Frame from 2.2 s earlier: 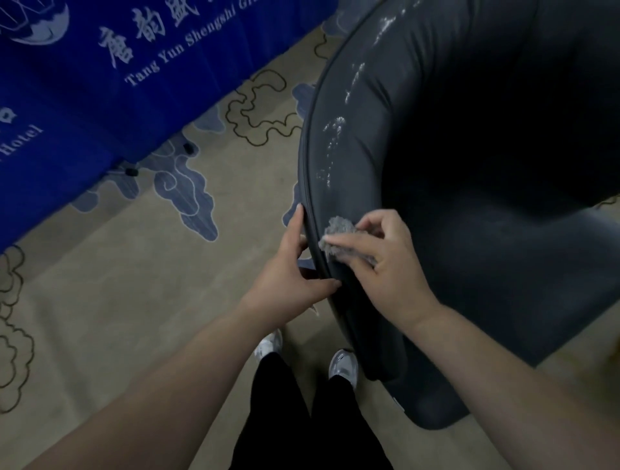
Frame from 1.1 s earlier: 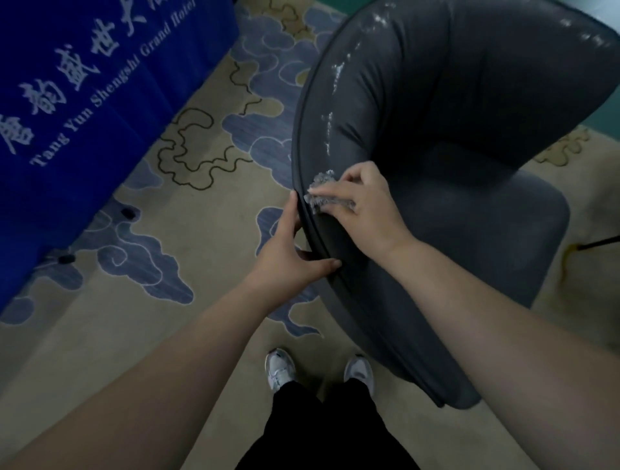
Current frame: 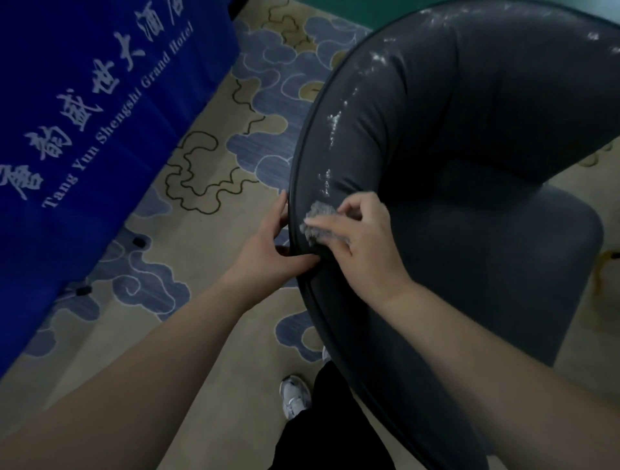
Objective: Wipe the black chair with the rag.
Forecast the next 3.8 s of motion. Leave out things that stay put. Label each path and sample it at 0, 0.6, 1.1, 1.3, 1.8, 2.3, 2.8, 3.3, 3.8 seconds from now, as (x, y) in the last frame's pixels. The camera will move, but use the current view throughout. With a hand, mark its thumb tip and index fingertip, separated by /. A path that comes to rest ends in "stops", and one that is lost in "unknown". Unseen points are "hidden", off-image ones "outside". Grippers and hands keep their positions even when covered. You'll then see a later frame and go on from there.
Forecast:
small grey rag: (320, 222) (321, 147) (324, 131) (326, 127) (342, 85) (361, 62) (372, 65) (380, 56) (395, 60)
left hand: (316, 258)/(288, 188) (316, 212)/(289, 147) (314, 192)/(302, 120) (310, 183)/(303, 110) (312, 158)/(313, 88) (323, 126)/(335, 65) (341, 102)/(355, 48) (353, 74)/(381, 29) (357, 70)/(395, 20)
right hand: (322, 236)/(309, 220) (323, 163)/(313, 142) (323, 146)/(317, 126) (326, 139)/(322, 117) (340, 97)/(337, 76) (355, 75)/(356, 52) (365, 76)/(368, 51) (375, 70)/(378, 38) (388, 70)/(395, 45)

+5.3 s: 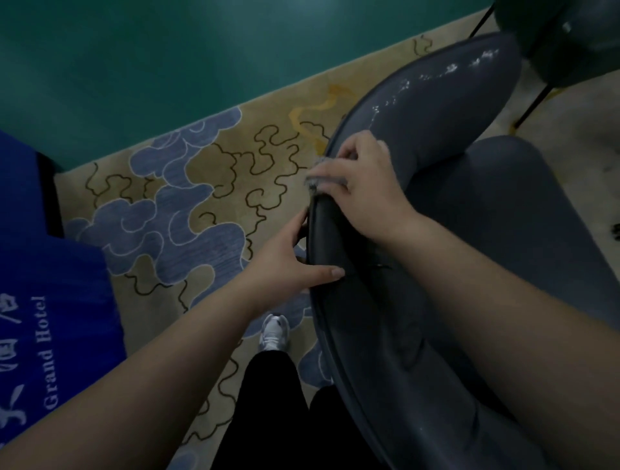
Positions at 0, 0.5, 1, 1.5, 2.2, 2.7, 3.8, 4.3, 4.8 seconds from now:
small grey rag: (323, 176) (318, 153) (344, 177) (349, 154) (375, 105) (390, 87) (459, 51) (473, 54) (520, 73)
left hand: (340, 272)/(325, 207) (338, 248)/(328, 185) (337, 231)/(323, 161) (342, 202)/(333, 131) (359, 161)/(353, 100) (374, 127)/(383, 75) (419, 87)/(447, 45) (443, 81)/(470, 34) (446, 83)/(472, 34)
right hand: (319, 180)/(309, 169) (314, 156)/(314, 154) (345, 189)/(334, 169) (346, 166)/(341, 147) (370, 118)/(367, 97) (384, 98)/(381, 79) (448, 63)/(459, 38) (461, 65)/(475, 37) (521, 70)/(535, 54)

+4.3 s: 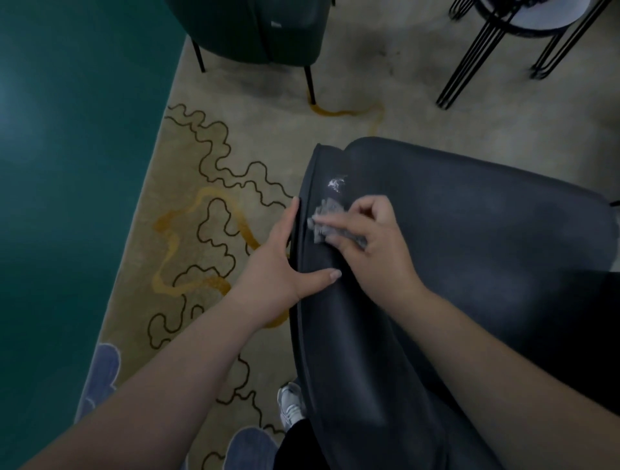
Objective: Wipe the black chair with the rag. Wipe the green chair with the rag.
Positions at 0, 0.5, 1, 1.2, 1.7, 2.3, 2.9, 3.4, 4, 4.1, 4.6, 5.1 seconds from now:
small grey rag: (328, 221) (367, 175) (341, 166) (342, 197) (343, 199) (337, 209) (331, 228) (362, 244) (191, 193) (174, 175) (237, 42) outside
left hand: (338, 273)/(293, 194) (339, 266)/(294, 191) (340, 265)/(294, 191) (340, 264)/(296, 190) (341, 262)/(295, 189) (336, 281)/(293, 207) (337, 285)/(291, 213) (268, 294)/(254, 240) (75, 250)/(88, 199) (51, 229)/(65, 182) (108, 73)/(111, 35) outside
right hand: (326, 234)/(317, 212) (363, 171)/(360, 152) (341, 166)/(334, 150) (341, 207)/(331, 187) (344, 206)/(334, 188) (335, 218)/(326, 199) (331, 242)/(318, 222) (358, 252)/(347, 234) (179, 188)/(181, 169) (162, 172)/(164, 151) (226, 31)/(234, 31) outside

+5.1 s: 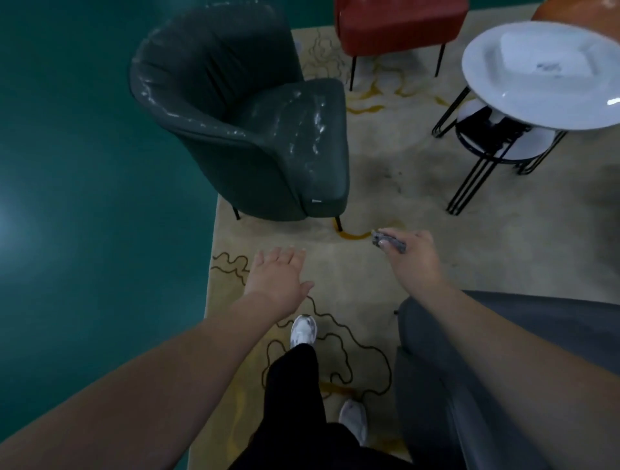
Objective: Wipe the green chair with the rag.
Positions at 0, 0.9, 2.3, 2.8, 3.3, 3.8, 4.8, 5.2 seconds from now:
small grey rag: (387, 240) (413, 82) (272, 37) (266, 86) (284, 156) (304, 170) (304, 184) (307, 181)
left hand: (313, 275)/(302, 242) (348, 116)/(341, 100) (281, 91)/(261, 98) (297, 122)/(282, 138) (322, 163)/(307, 188) (329, 169)/(312, 192) (337, 171)/(327, 198) (340, 171)/(332, 197)
right hand: (383, 240)/(381, 230) (409, 79)/(406, 81) (272, 38)/(266, 40) (267, 89)/(261, 88) (286, 157)/(279, 161) (306, 165)/(298, 171) (305, 181)/(297, 187) (308, 178)/(301, 184)

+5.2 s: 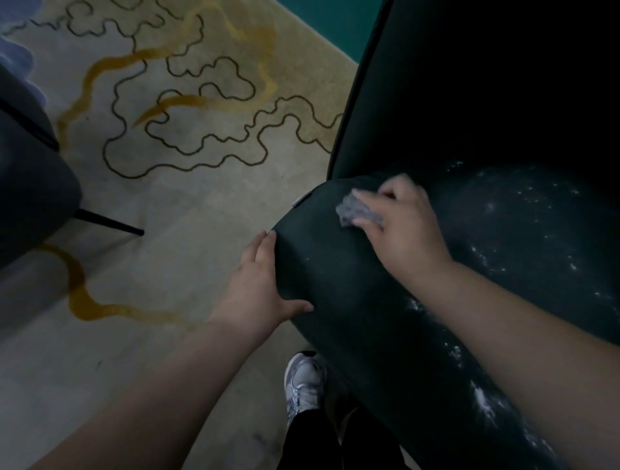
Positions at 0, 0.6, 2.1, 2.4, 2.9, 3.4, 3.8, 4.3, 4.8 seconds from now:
small grey rag: (356, 210) (336, 233) (538, 168) (524, 206) (566, 207) (619, 184) outside outside outside
left hand: (313, 306)/(273, 225) (332, 299)/(285, 217) (427, 224)/(402, 172) (466, 228)/(438, 161) (517, 224)/(486, 155) (535, 213)/(505, 154) (562, 222)/(545, 156) (594, 237)/(583, 177) (593, 237)/(580, 180)
right hand: (359, 217)/(358, 188) (343, 239)/(329, 216) (540, 175)/(557, 148) (529, 217)/(531, 183) (572, 217)/(576, 195) outside outside outside outside

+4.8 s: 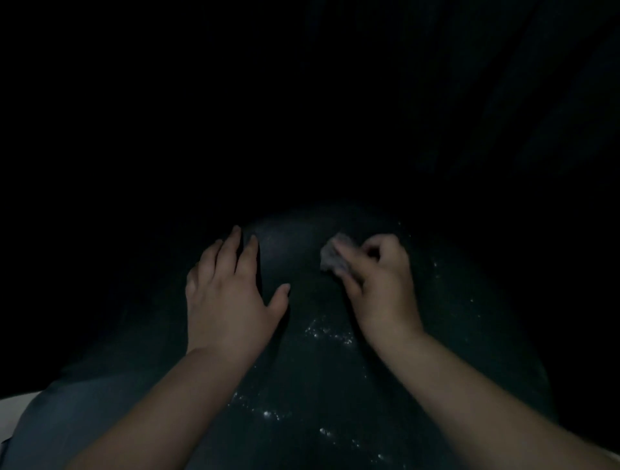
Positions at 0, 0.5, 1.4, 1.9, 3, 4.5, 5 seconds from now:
small grey rag: (336, 255) (376, 261) (420, 255) (443, 280) (401, 290) (217, 372) (203, 429)
left hand: (286, 286)/(249, 240) (289, 283)/(253, 238) (302, 294)/(278, 247) (291, 309)/(275, 263) (266, 317)/(258, 273) (139, 448)/(130, 397) (123, 468)/(103, 416)
right hand: (341, 264)/(342, 243) (377, 271)/(379, 245) (420, 263)/(427, 238) (442, 290)/(452, 264) (402, 295)/(409, 270) (211, 385)/(220, 362) (216, 438)/(188, 417)

